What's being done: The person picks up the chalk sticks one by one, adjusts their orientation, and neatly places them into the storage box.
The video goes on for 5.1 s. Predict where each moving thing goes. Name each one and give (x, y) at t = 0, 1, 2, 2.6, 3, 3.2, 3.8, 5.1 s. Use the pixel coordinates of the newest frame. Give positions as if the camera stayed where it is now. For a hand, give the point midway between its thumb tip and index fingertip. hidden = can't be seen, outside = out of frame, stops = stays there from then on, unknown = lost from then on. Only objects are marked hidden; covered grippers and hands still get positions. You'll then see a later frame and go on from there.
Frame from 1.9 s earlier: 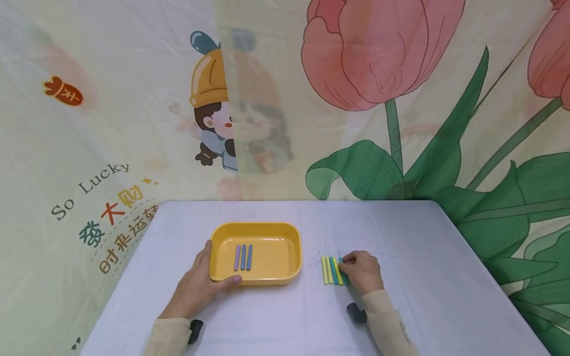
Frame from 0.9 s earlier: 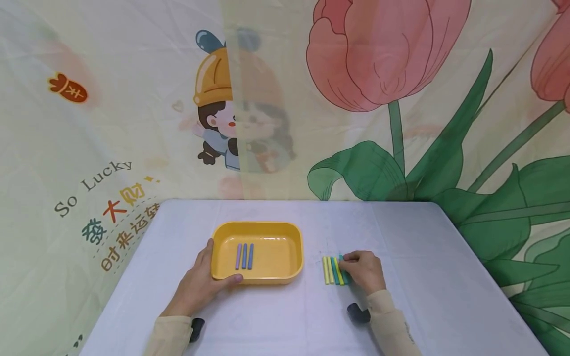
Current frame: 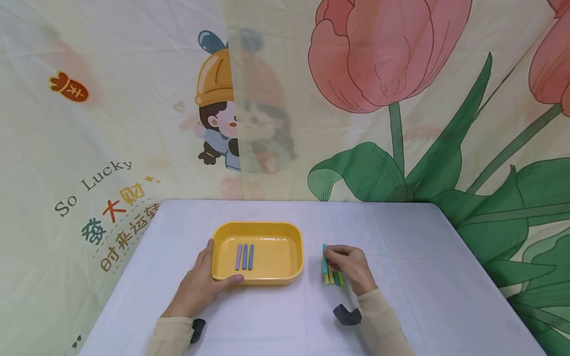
teal chalk stick: (325, 259) (290, 246) (262, 240) (257, 252) (255, 256) stops
right hand: (323, 252) (288, 238) (261, 232) (253, 246) (251, 252) (250, 252) (252, 249) (277, 253)

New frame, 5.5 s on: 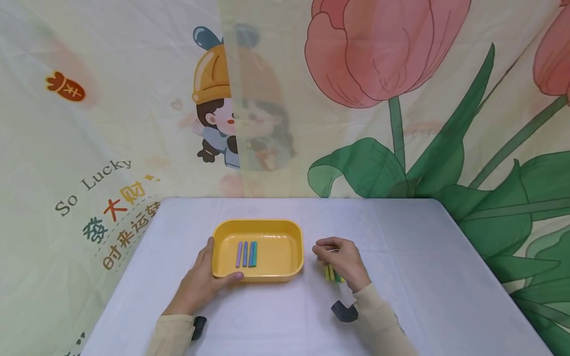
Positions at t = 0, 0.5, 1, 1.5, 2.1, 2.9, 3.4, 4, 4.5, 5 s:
yellow chalk stick: (340, 268) (340, 268) (340, 268) (340, 268) (340, 267) (341, 267) (340, 265) (334, 258) (315, 253) (297, 243)
right hand: (313, 248) (339, 261) (339, 264) (338, 263) (336, 262) (337, 262) (339, 260) (332, 249) (312, 245) (295, 236)

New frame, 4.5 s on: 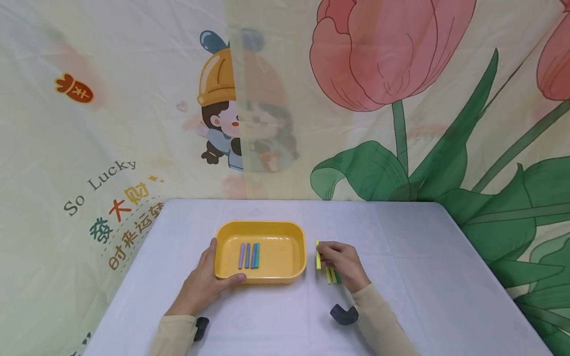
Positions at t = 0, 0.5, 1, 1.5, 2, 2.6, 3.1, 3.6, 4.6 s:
yellow chalk stick: (318, 255) (300, 245) (282, 241) (267, 242) (262, 248) (261, 254) stops
right hand: (315, 247) (298, 238) (279, 234) (266, 235) (260, 243) (258, 249) (258, 249) (261, 249) (283, 252)

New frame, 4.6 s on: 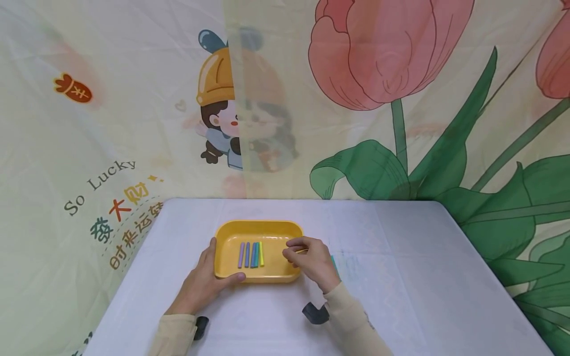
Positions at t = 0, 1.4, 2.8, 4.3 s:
right hand: (283, 252) (334, 264) (334, 263) (329, 257)

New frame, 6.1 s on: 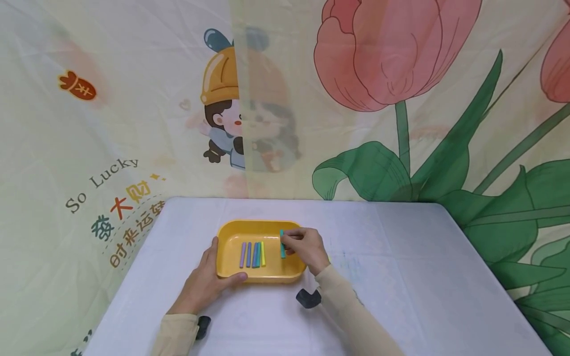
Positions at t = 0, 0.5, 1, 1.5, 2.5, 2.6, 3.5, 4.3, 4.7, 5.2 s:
teal chalk stick: (282, 244) (273, 241) (268, 248) (268, 251) stops
right hand: (280, 237) (271, 235) (266, 243) (265, 248) (266, 248) (266, 248) (279, 248) (316, 247) (331, 256) (331, 267)

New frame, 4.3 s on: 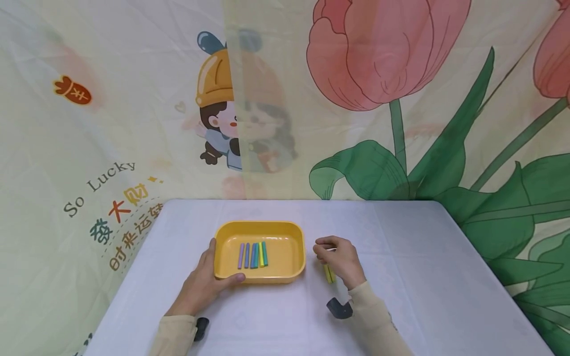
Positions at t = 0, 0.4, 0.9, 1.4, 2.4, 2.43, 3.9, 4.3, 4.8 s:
yellow chalk stick: (332, 275) (332, 275) (332, 275) (331, 268) (330, 266) (330, 266) (329, 265) (322, 261) (307, 256)
right hand: (313, 247) (328, 255) (328, 266) (330, 266) (328, 263) (328, 263) (326, 259) (320, 255) (306, 250)

